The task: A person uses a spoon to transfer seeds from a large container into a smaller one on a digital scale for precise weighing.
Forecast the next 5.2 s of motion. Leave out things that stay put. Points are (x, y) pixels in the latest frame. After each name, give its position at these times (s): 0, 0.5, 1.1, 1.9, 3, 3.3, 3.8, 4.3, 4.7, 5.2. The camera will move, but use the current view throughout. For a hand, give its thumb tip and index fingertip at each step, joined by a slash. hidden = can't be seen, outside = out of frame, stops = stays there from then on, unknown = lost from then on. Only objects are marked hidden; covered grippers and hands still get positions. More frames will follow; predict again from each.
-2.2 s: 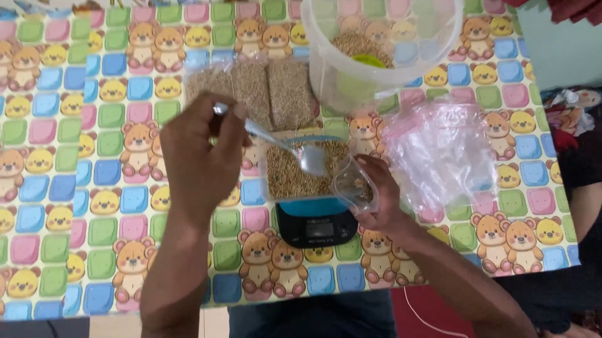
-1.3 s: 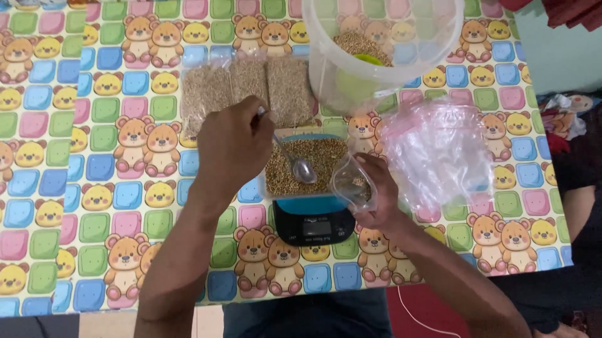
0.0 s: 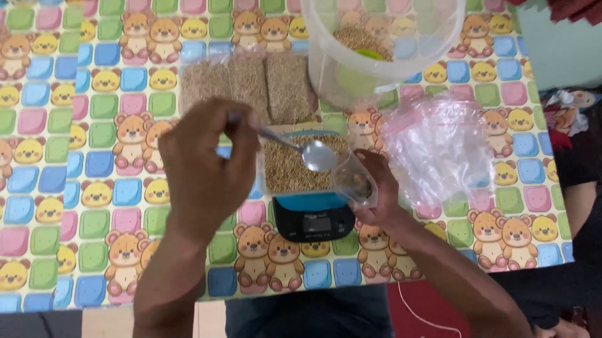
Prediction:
metal spoon: (286, 143) (302, 145) (276, 132) (284, 143) (312, 154) (304, 146) (308, 148) (281, 130) (308, 149) (285, 133)
small clear zip bag with seeds: (355, 181) (367, 184) (361, 182) stops
left hand: (245, 111)/(253, 126) (284, 119)/(288, 126) (234, 95)/(246, 105) (251, 108)/(258, 117) (277, 127)/(283, 135) (262, 122)/(264, 128) (288, 126)/(291, 127) (247, 94)/(255, 104) (277, 121)/(281, 131) (251, 99)/(257, 115)
right hand: (351, 200)/(356, 158) (359, 210)/(374, 154) (355, 211)/(368, 152) (358, 208)/(362, 157) (349, 197)/(368, 159) (351, 198)/(364, 158) (351, 205)/(361, 155) (355, 206)/(366, 153) (353, 205)/(364, 154) (358, 214)/(364, 158)

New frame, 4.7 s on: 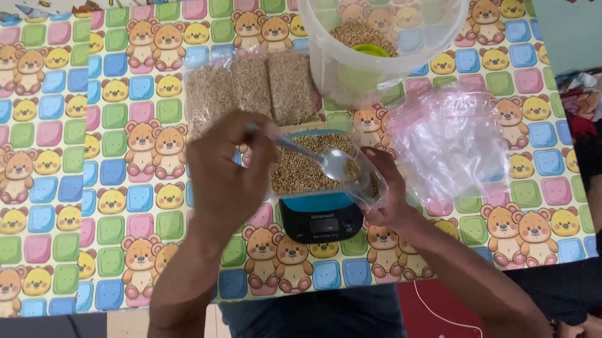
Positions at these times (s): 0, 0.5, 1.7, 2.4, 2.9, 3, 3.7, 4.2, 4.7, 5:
metal spoon: (304, 151) (283, 135) (295, 144) (295, 144) (295, 132) (288, 130) (317, 153) (294, 145) (296, 130) (280, 130)
left hand: (271, 125)/(277, 135) (246, 103)/(254, 119) (253, 115)/(263, 130) (272, 114)/(273, 120) (264, 99)/(273, 106) (254, 92)/(263, 100) (289, 138)/(290, 146) (270, 114)/(273, 123) (260, 96)/(270, 105) (231, 97)/(244, 107)

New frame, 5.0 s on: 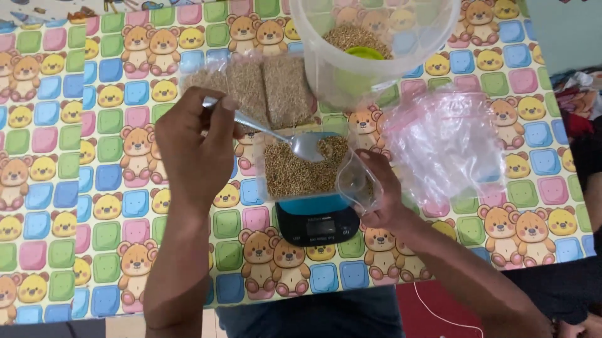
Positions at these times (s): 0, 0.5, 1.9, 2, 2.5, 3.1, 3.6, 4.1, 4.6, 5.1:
metal spoon: (273, 133) (304, 158) (268, 140) (273, 141) (313, 167) (267, 164) (279, 175) (264, 162) (289, 171) (278, 174)
left hand: (223, 100)/(236, 110) (265, 144)/(272, 152) (219, 102)/(233, 113) (223, 108)/(238, 121) (285, 151)/(286, 157) (227, 170)/(240, 169) (239, 178)/(248, 180) (207, 160)/(219, 163) (240, 181)/(249, 179) (238, 178)/(239, 174)

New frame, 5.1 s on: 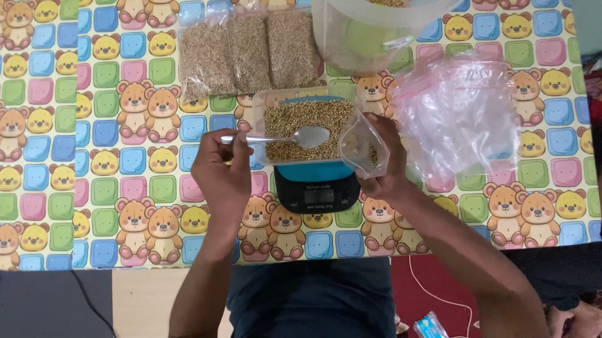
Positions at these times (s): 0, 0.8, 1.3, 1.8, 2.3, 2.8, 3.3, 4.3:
metal spoon: (279, 139) (294, 146) (294, 146) (294, 146) (294, 146) (294, 146) (294, 146) (288, 129)
left hand: (238, 139)/(238, 134) (316, 193)/(310, 191) (327, 194)/(320, 196) (335, 191)/(327, 197) (341, 145)/(340, 146) (337, 132)/(336, 138) (265, 141)/(240, 135) (245, 114)/(252, 120)

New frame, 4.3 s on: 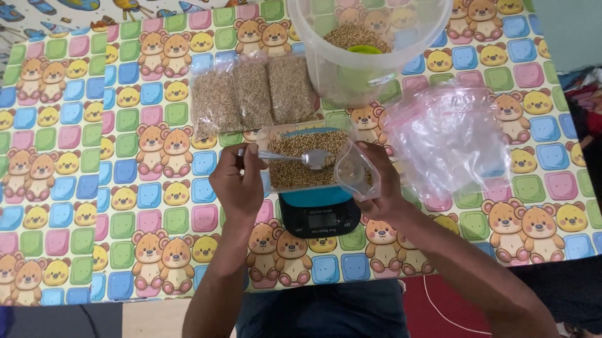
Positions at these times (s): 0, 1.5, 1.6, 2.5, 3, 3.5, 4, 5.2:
metal spoon: (288, 158) (297, 163) (297, 163) (306, 157) (287, 151) (286, 152) (293, 144) (284, 148)
left hand: (250, 147)/(255, 151) (259, 149)/(269, 153) (256, 145)/(265, 152) (242, 173)/(261, 175) (247, 142)/(255, 148) (240, 135)/(252, 143) (229, 123)/(243, 133) (234, 129)/(245, 138)

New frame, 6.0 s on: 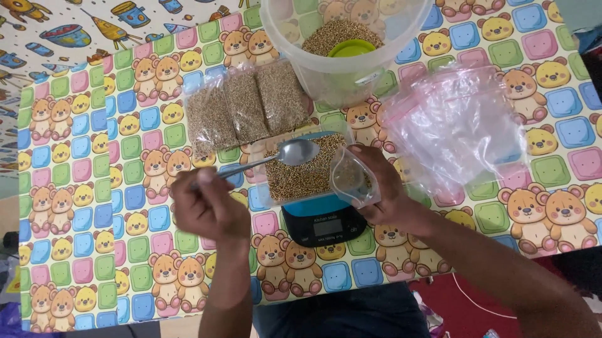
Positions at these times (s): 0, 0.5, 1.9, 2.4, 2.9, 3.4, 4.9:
metal spoon: (261, 161) (291, 172) (292, 157) (271, 161) (306, 178) (286, 167) (279, 168)
left hand: (202, 174)/(217, 175) (251, 160)/(258, 165) (254, 152)/(261, 156) (216, 152)/(230, 157) (266, 189)/(272, 194) (245, 164)/(253, 168) (217, 187)/(231, 188)

